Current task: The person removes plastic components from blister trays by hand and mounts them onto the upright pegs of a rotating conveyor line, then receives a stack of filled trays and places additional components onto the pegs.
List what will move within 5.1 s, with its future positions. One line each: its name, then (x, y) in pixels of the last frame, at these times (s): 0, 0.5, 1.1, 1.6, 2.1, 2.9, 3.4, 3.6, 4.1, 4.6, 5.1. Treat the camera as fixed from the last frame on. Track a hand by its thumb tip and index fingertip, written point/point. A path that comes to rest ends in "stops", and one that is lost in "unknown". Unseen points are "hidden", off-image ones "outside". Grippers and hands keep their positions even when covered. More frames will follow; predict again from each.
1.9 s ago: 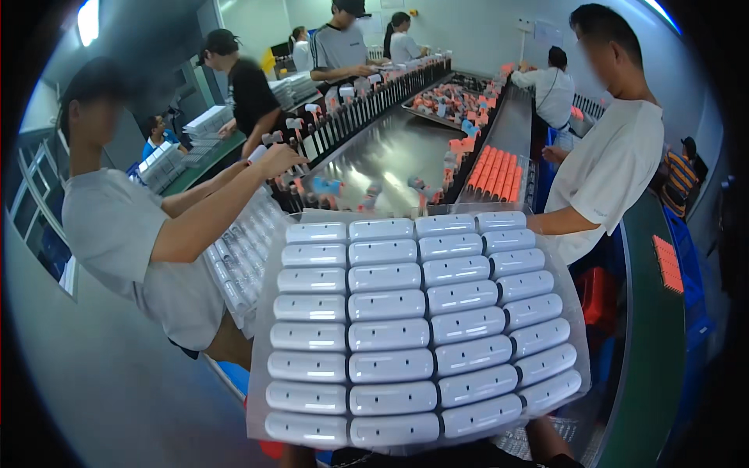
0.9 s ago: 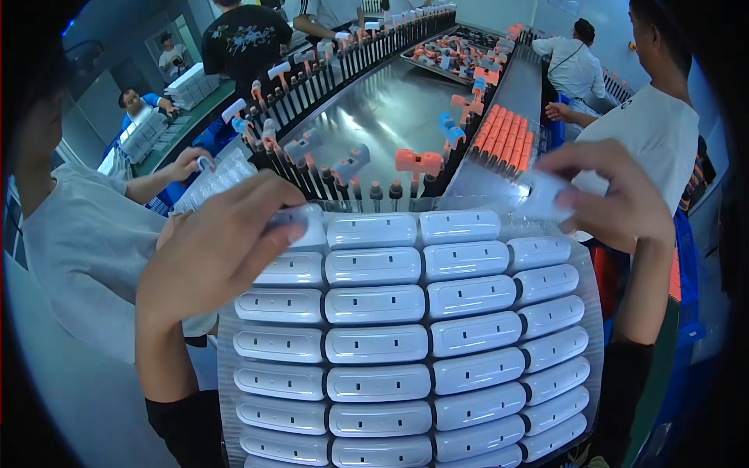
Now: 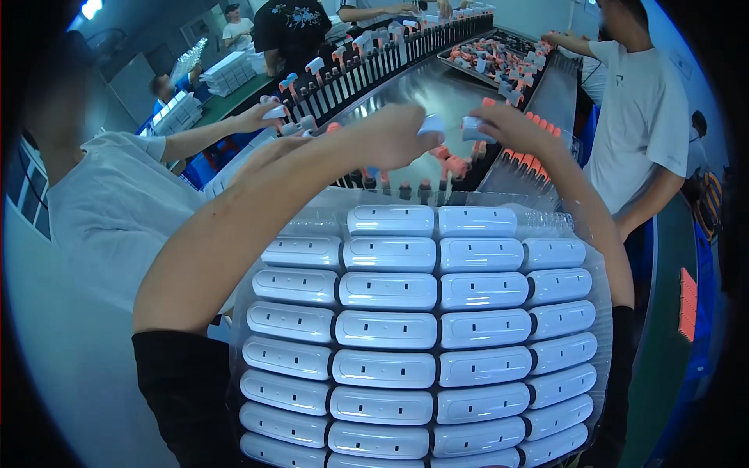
white plastic shell: (431, 126) (424, 131) (436, 158) (431, 152) (433, 143) (413, 97) (433, 148) (423, 145) (469, 90) (502, 131) (431, 152)
white plastic shell: (477, 129) (442, 160) hidden hidden hidden hidden hidden hidden hidden hidden hidden
white plastic shell: (554, 252) (554, 252) (548, 252) (509, 116) (474, 134) (441, 89) (465, 139) (447, 150) (378, 165) hidden hidden
left hand: (439, 139)/(411, 136) (433, 141)/(406, 137) (434, 167)/(433, 156) (427, 168)/(422, 151) (425, 157)/(416, 139) (418, 113)/(398, 103) (427, 161)/(424, 140) (422, 161)/(412, 146) (493, 93)/(443, 64) (398, 285)/(404, 223) (361, 315)/(354, 242)
right hand: (478, 129)/(470, 118) (542, 147)/(535, 137) (561, 256)/(556, 227) (521, 124)/(514, 105) (467, 125)/(480, 127) (447, 102)/(443, 81) (466, 143)/(454, 129) (450, 163)/(436, 139) (494, 97)/(466, 46) (489, 124)/(499, 127) (429, 160)/(418, 138)

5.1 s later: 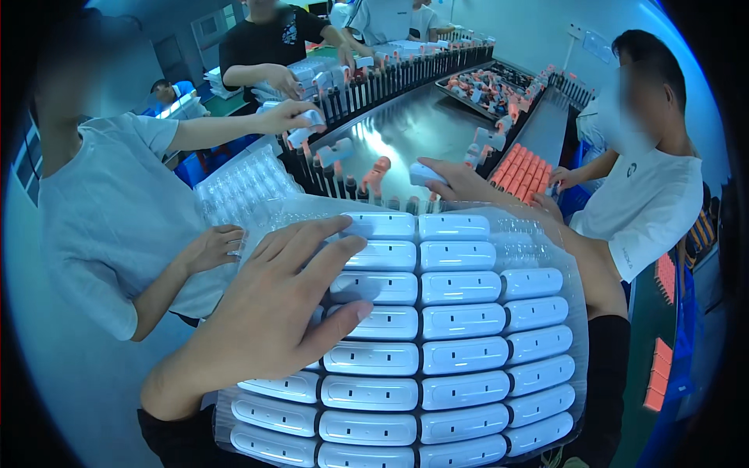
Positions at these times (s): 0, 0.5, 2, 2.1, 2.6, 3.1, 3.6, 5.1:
stack of clear blister trays: (404, 328) (408, 332) (416, 346) (416, 347) (413, 345) (416, 344) (410, 342) (412, 371)
white plastic shell: (427, 177) (369, 173) hidden hidden hidden hidden hidden hidden
white plastic shell: (454, 226) (454, 226) (545, 119) (536, 125) (507, 145) (482, 162) (417, 179) hidden
white plastic shell: (378, 225) (378, 225) (378, 225) (378, 225) (378, 225) (378, 225) (378, 225) (382, 253)
left hand: (358, 312)/(358, 246) (349, 324)/(349, 256) (343, 367)/(337, 278) (345, 368)/(338, 279) (348, 376)/(342, 289) (350, 376)/(342, 287) (354, 375)/(340, 285) (391, 309)/(376, 245)
right hand: (425, 184)/(417, 163) (379, 180)/(371, 154) (527, 127)/(526, 111) (523, 135)/(522, 116) (507, 148)/(496, 135) (475, 172)/(481, 162) (409, 188)/(399, 171) (478, 290)/(441, 242)

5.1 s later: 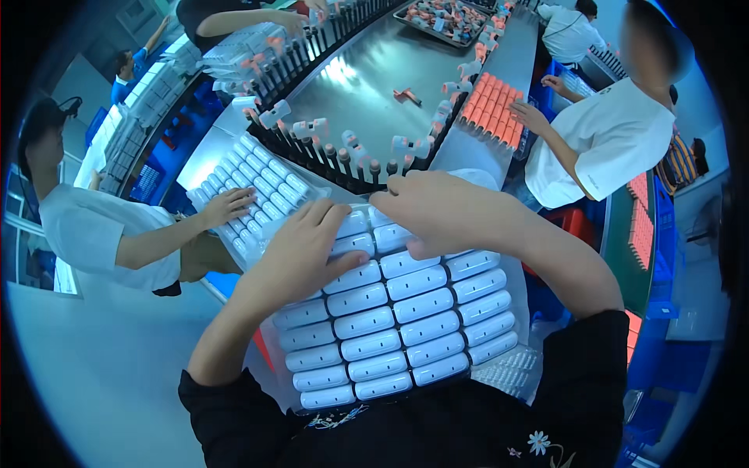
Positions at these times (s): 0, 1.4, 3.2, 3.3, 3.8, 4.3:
white plastic shell: (349, 222) (323, 231) (425, 100) (412, 106) (387, 145) (418, 107)
white plastic shell: (394, 238) (398, 147) hidden hidden hidden hidden
white plastic shell: (472, 264) (472, 264) (465, 238) (471, 243) (476, 232) (495, 104)
left hand: (360, 257)/(344, 214) (314, 266)/(325, 213) (424, 114)/(421, 85) (416, 127)/(412, 102) (396, 157)/(365, 149) (432, 108)/(420, 122)
right hand: (418, 238)/(389, 206) (407, 157)/(411, 133) (486, 233)/(469, 198) (490, 202)/(476, 177) (484, 252)/(468, 221) (487, 102)/(482, 95)

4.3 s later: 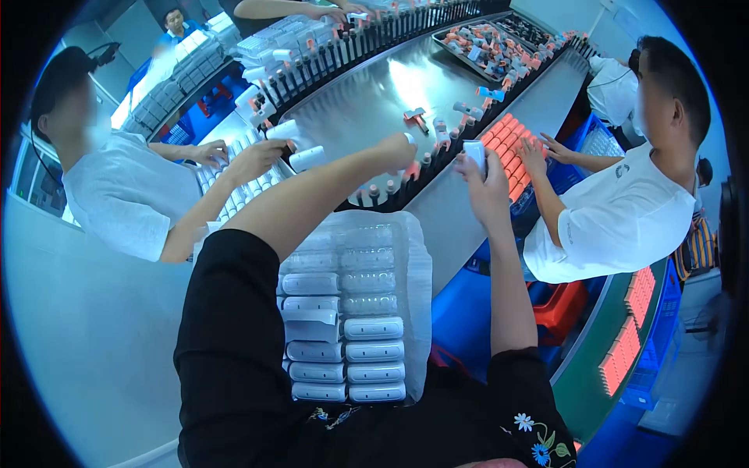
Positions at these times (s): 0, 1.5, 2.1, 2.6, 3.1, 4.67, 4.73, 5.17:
white plastic shell: (474, 160) (414, 181) (434, 139) hidden hidden hidden hidden hidden
white plastic shell: (311, 307) (313, 306) (316, 285) (321, 241) (387, 183) (321, 161) (311, 158) (366, 170)
left hand: (419, 147)/(405, 157) (317, 309)/(316, 271) (305, 309)/(320, 260) (308, 267)/(322, 208) (370, 207)/(389, 149) (310, 185)/(294, 166) (299, 159)/(295, 150) (359, 185)/(357, 163)
right hand: (462, 157)/(466, 147) (424, 204)/(421, 177) (427, 126)/(442, 118) (394, 159)/(405, 136) (403, 159)/(406, 147) (476, 279)/(476, 272) (478, 282)/(478, 275) (471, 289)/(471, 283)

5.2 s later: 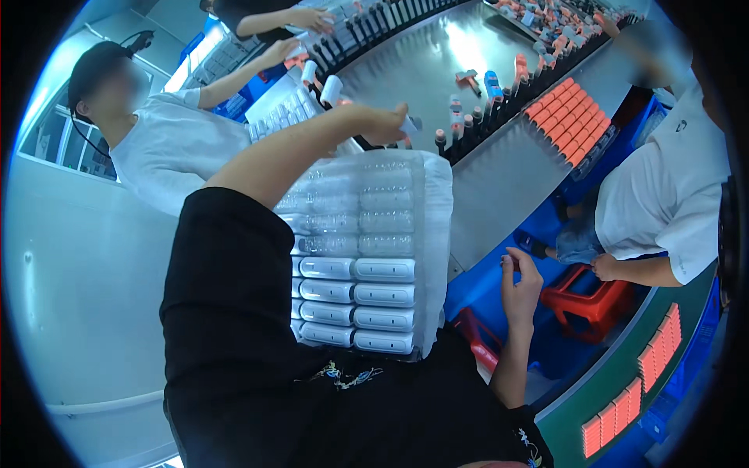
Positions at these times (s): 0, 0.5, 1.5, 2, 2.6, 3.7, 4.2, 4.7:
white plastic shells: (384, 270) (384, 270) (380, 271) (379, 268) (386, 284) (455, 102) (497, 115) (458, 109)
left hand: (402, 140)/(401, 119) (361, 120)/(350, 100) unknown
right hand: (510, 259)/(512, 252) (510, 275)/(511, 268) (392, 297)/(383, 265) (401, 301)/(390, 269) (405, 307)/(375, 256) (453, 111)/(465, 93) (481, 119)/(492, 105) (449, 116)/(464, 102)

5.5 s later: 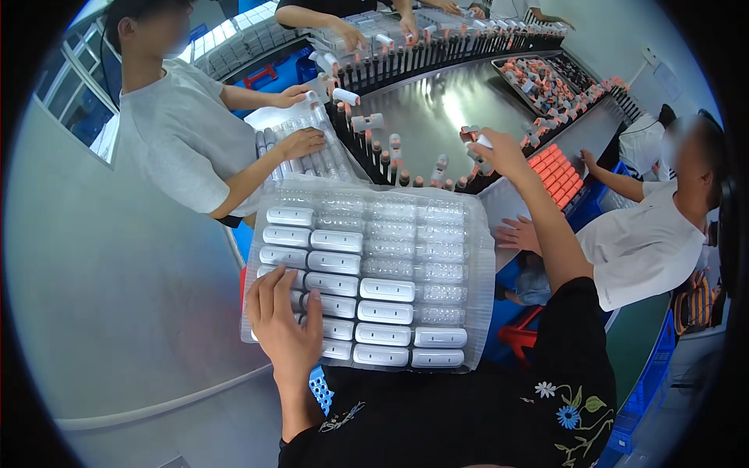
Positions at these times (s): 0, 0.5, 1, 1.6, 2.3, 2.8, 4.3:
white plastic shells: (480, 144) (430, 165) (386, 142) hidden hidden hidden hidden
white plastic shells: (290, 216) (290, 216) (290, 216) (264, 258) (490, 121) (526, 153) (434, 171)
right hand: (472, 148)/(478, 140) (423, 179)/(428, 162) (382, 157)/(372, 129) (276, 243)/(271, 239) (487, 144)/(477, 103) (522, 140)/(519, 146) (430, 180)/(440, 163)

